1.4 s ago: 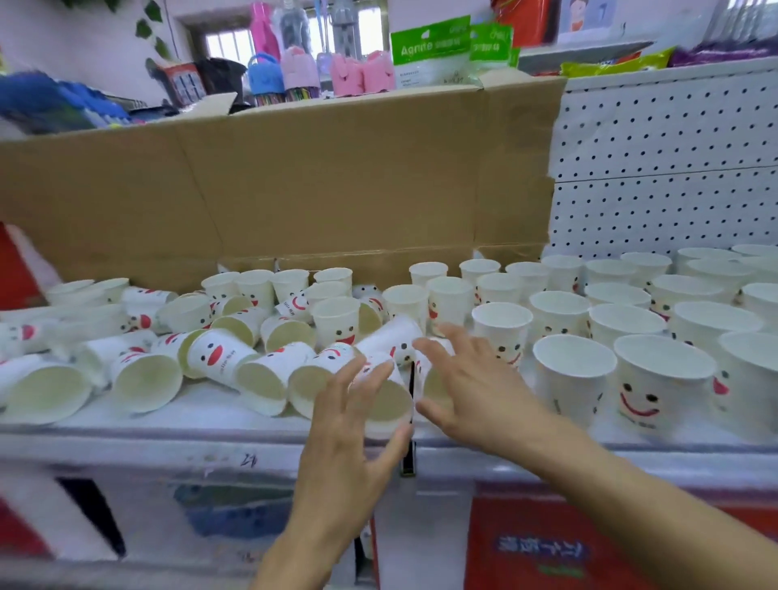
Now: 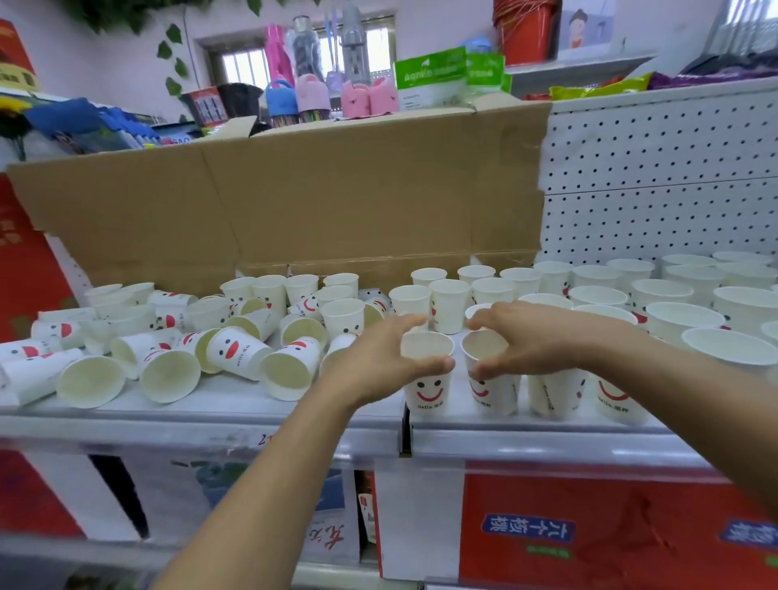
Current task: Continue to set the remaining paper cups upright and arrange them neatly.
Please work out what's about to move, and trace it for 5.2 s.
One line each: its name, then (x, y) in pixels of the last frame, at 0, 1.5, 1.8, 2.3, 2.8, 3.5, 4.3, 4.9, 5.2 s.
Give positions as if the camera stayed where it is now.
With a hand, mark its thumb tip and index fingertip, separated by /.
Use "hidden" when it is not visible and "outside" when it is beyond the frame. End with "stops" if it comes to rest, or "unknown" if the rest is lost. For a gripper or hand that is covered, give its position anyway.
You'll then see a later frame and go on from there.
white smiley paper cup: (427, 371) (370, 361) stops
white smiley paper cup: (490, 371) (448, 383) stops
white smiley paper cup: (344, 320) hidden (340, 321) (331, 318) (337, 319) (379, 317) stops
white smiley paper cup: hidden hidden (352, 310) (371, 309) (374, 299) (366, 289) (366, 289) (366, 289) hidden
white smiley paper cup: (339, 353) (339, 353) (339, 353) (339, 353) (339, 353) (339, 353) (295, 367) (304, 366) (304, 366)
white smiley paper cup: (292, 367) (292, 367) (292, 367) (292, 367) (292, 367) (292, 367) (267, 366) (231, 329) (223, 335)
left hand: (454, 358)/(428, 313) (361, 301)/(360, 313) (351, 309)/(353, 309) (322, 313)/(330, 316) (327, 315)/(337, 316) (349, 310)/(361, 297) (243, 375)/(269, 343) (192, 322)/(210, 320) (181, 329)/(211, 327)
right hand: (465, 367)/(464, 320) (425, 317)/(426, 316) (388, 278)/(386, 282) (376, 292)/(380, 290) (385, 274)/(393, 279) (400, 301)/(399, 299) (314, 384)/(274, 347) (258, 368)/(282, 311) (195, 342)/(184, 288)

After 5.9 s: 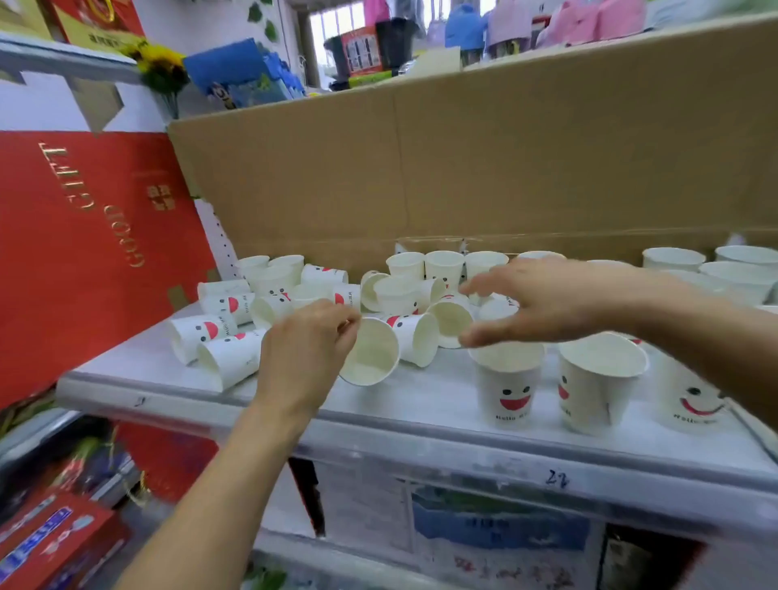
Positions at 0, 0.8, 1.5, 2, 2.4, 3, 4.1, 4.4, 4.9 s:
white smiley paper cup: (365, 349) (392, 368) (392, 368) (392, 368) (392, 368) (392, 368) (399, 359) (407, 353) (410, 360)
white smiley paper cup: (450, 321) (450, 321) (459, 327) (463, 335) (461, 363) (461, 363) (478, 352) (455, 341) (462, 343)
white smiley paper cup: hidden (519, 320) (563, 335) (565, 344) (565, 344) (565, 344) (565, 344) hidden hidden
white smiley paper cup: hidden hidden hidden (458, 295) (459, 310) (460, 311) (444, 295) stops
white smiley paper cup: (510, 290) (510, 290) (510, 290) (510, 290) (512, 295) (511, 298) (496, 277) stops
left hand: (354, 320)/(357, 320) (392, 311)/(432, 328) (461, 321)/(465, 320) (455, 297)/(474, 291) (462, 283)/(465, 285) (445, 276)/(450, 284) (427, 390)/(399, 297) (429, 375)/(403, 303) (381, 384)/(340, 310)
right hand: (458, 337)/(454, 291) (536, 286)/(528, 290) (572, 303)/(567, 305) (517, 268)/(511, 271) (522, 265)/(543, 269) (503, 272)/(534, 270) (443, 341)/(439, 337) (452, 322)/(459, 327) (394, 291)/(402, 272)

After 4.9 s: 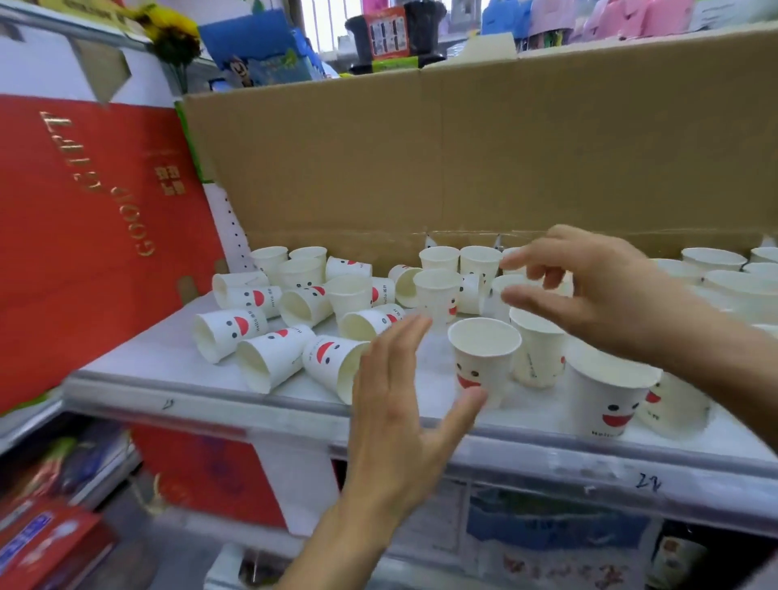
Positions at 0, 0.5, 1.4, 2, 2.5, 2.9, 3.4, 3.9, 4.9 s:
white smiley paper cup: (337, 365) (337, 365) (460, 394) stops
white smiley paper cup: (275, 358) (269, 354) (289, 339) stops
white smiley paper cup: (230, 332) (230, 332) (230, 332) (182, 317) (165, 321) (216, 325) stops
white smiley paper cup: (253, 299) (253, 299) (253, 299) (244, 309) (220, 310) (265, 310) stops
white smiley paper cup: (237, 285) (237, 285) (237, 285) (237, 285) (237, 285) (237, 285) (253, 294) (234, 286) (232, 291)
white smiley paper cup: (306, 304) (306, 304) (306, 304) (306, 304) (306, 304) (306, 304) (303, 313) (277, 314) hidden
white smiley paper cup: (348, 269) (348, 269) (348, 269) hidden hidden hidden hidden hidden (298, 244)
left hand: (492, 390)/(434, 308) (294, 362)/(243, 318) (251, 326)/(262, 268) (174, 313)/(143, 298) (170, 313)/(179, 278) (203, 247)/(201, 242) (253, 299)/(251, 284) (253, 296)/(261, 275) (289, 274)/(293, 279)
right hand: (505, 289)/(496, 268) (314, 391)/(336, 320) (315, 318)/(347, 266) (245, 313)/(214, 289) (212, 311)/(224, 305) (231, 288)/(204, 262) (289, 284)/(292, 282) (268, 277)/(280, 282) (340, 264)/(340, 262)

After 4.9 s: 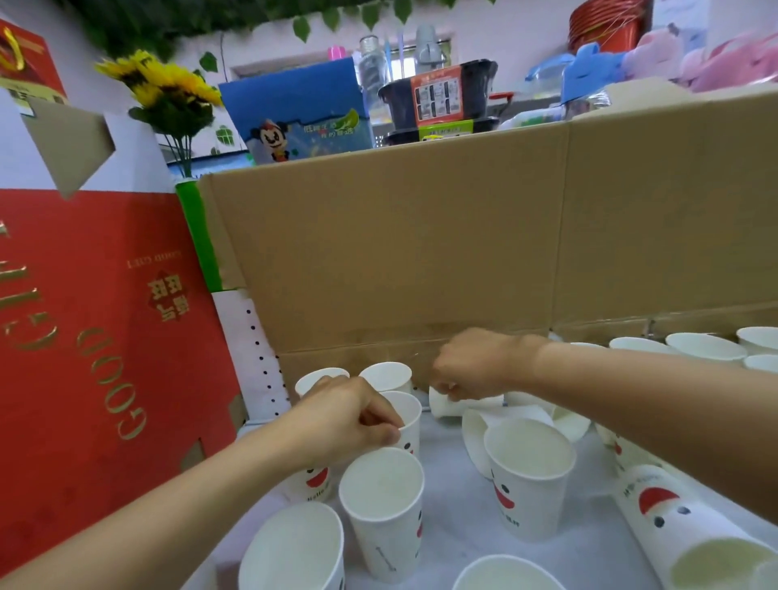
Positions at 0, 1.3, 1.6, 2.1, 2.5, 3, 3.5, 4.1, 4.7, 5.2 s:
white smiley paper cup: (464, 399) (559, 409) (559, 409) (559, 409) (559, 409) (559, 409) (559, 409) (504, 374) (461, 379) (461, 379)
white smiley paper cup: (492, 432) (492, 432) (499, 424) (472, 412) (460, 418) (477, 417) stops
white smiley paper cup: hidden (561, 407) (557, 388) (547, 406) stops
white smiley paper cup: hidden (651, 433) (651, 433) (651, 433) (651, 433) (664, 434) (633, 440) (643, 447) stops
white smiley paper cup: hidden hidden hidden hidden hidden hidden (696, 425) (696, 425) (675, 417) (716, 428)
left hand: (400, 430)/(405, 435) (510, 386)/(466, 407) (498, 409)/(462, 426) (482, 420)/(464, 428) (449, 358)/(476, 350) (477, 384)/(479, 398) (442, 370)/(486, 393) (468, 377)/(470, 379) (460, 350)/(473, 340) (619, 428)/(618, 399)
right hand: (449, 390)/(446, 386) (558, 366)/(560, 370) (559, 340)/(565, 350) (561, 349)/(570, 358) (640, 342)/(638, 354) (705, 410)/(641, 409) (651, 392)/(634, 413) (672, 374)/(725, 377) (670, 400)/(692, 406) (689, 410)/(679, 396)

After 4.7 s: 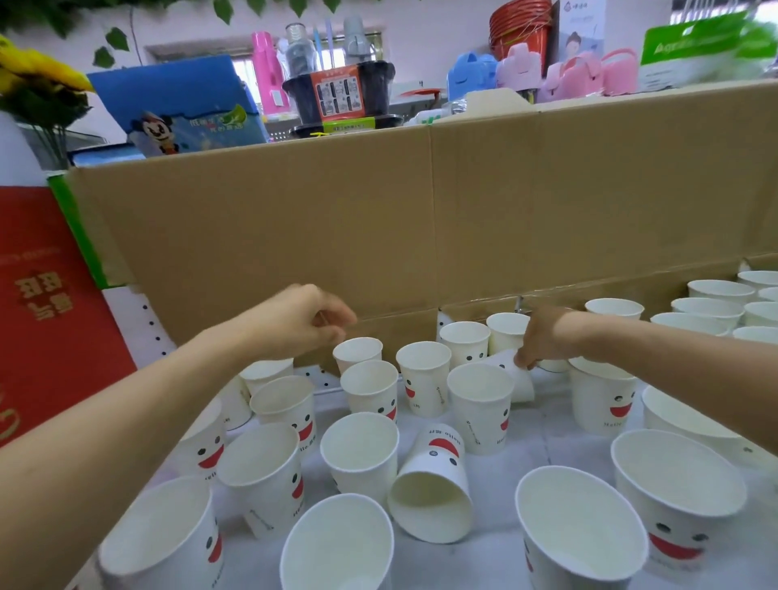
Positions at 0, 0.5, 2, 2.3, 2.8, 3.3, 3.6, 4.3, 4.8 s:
white smiley paper cup: (580, 529) (580, 529) (580, 529) (560, 540) (417, 557) (417, 557) (417, 557) hidden hidden
white smiley paper cup: (337, 545) (337, 545) (337, 545) (357, 530) (364, 462) stops
white smiley paper cup: (164, 538) (164, 538) (164, 538) (164, 538) (164, 538) outside (98, 587) stops
white smiley paper cup: (286, 410) (286, 410) (286, 410) (286, 410) (286, 410) (286, 410) (319, 486) (360, 511) (360, 511)
white smiley paper cup: (511, 375) (532, 379) (633, 432) (633, 432) hidden hidden hidden hidden hidden
white smiley paper cup: (221, 381) (221, 381) (221, 381) (221, 381) (221, 381) (221, 381) (221, 381) (215, 383) (202, 383)
left hand: (342, 332)/(356, 322) (449, 384)/(456, 362) (438, 589)/(372, 484) (409, 579)/(379, 521) (120, 581)/(126, 494) (36, 542)/(46, 573) (117, 318)/(144, 325) (244, 376)/(222, 360) (257, 373)/(229, 360)
right hand: (519, 362)/(532, 365) (522, 368)/(520, 358) outside/(613, 547) (587, 586)/(559, 560) (398, 571)/(366, 511) (271, 418)/(255, 408) (270, 432)/(255, 434) (249, 377)/(267, 355) (258, 373)/(289, 361)

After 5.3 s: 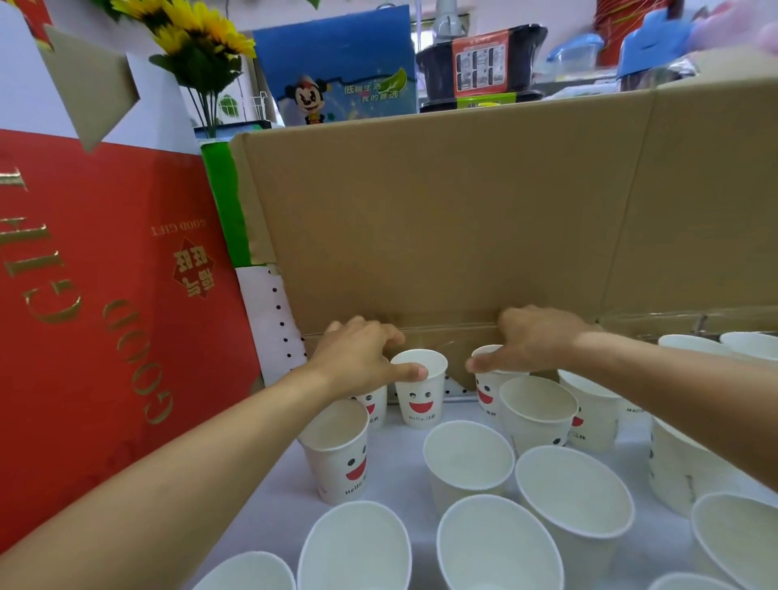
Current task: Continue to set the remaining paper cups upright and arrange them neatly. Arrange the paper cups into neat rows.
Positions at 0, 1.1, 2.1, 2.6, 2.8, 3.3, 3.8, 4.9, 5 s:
white smiley paper cup: (337, 450) (337, 450) (358, 441) (357, 442) (356, 442) (359, 436) (359, 437) (365, 460) (365, 460)
white smiley paper cup: (492, 377) (476, 384) hidden hidden hidden hidden hidden (488, 397) (488, 397)
white smiley paper cup: (468, 462) (468, 462) (468, 462) (437, 453) (433, 447) (428, 434) (426, 436) (432, 438) (433, 437)
white smiley paper cup: (537, 414) (537, 414) (537, 414) (537, 414) (537, 414) (537, 414) (537, 414) (537, 414) (526, 426)
left hand: (427, 365)/(405, 334) (437, 371)/(414, 337) (389, 436)/(365, 375) (381, 431)/(360, 375) (381, 431)/(358, 375) (380, 425)/(355, 372) (386, 417)/(353, 369) (448, 429)/(443, 399) (448, 429)/(446, 404)
right hand: (461, 359)/(508, 350) (461, 376)/(487, 355) (414, 461)/(426, 395) (425, 457)/(408, 388) (416, 442)/(415, 380) (409, 427)/(427, 371) (402, 407)/(424, 364) (481, 397)/(525, 386) (495, 418)/(503, 362)

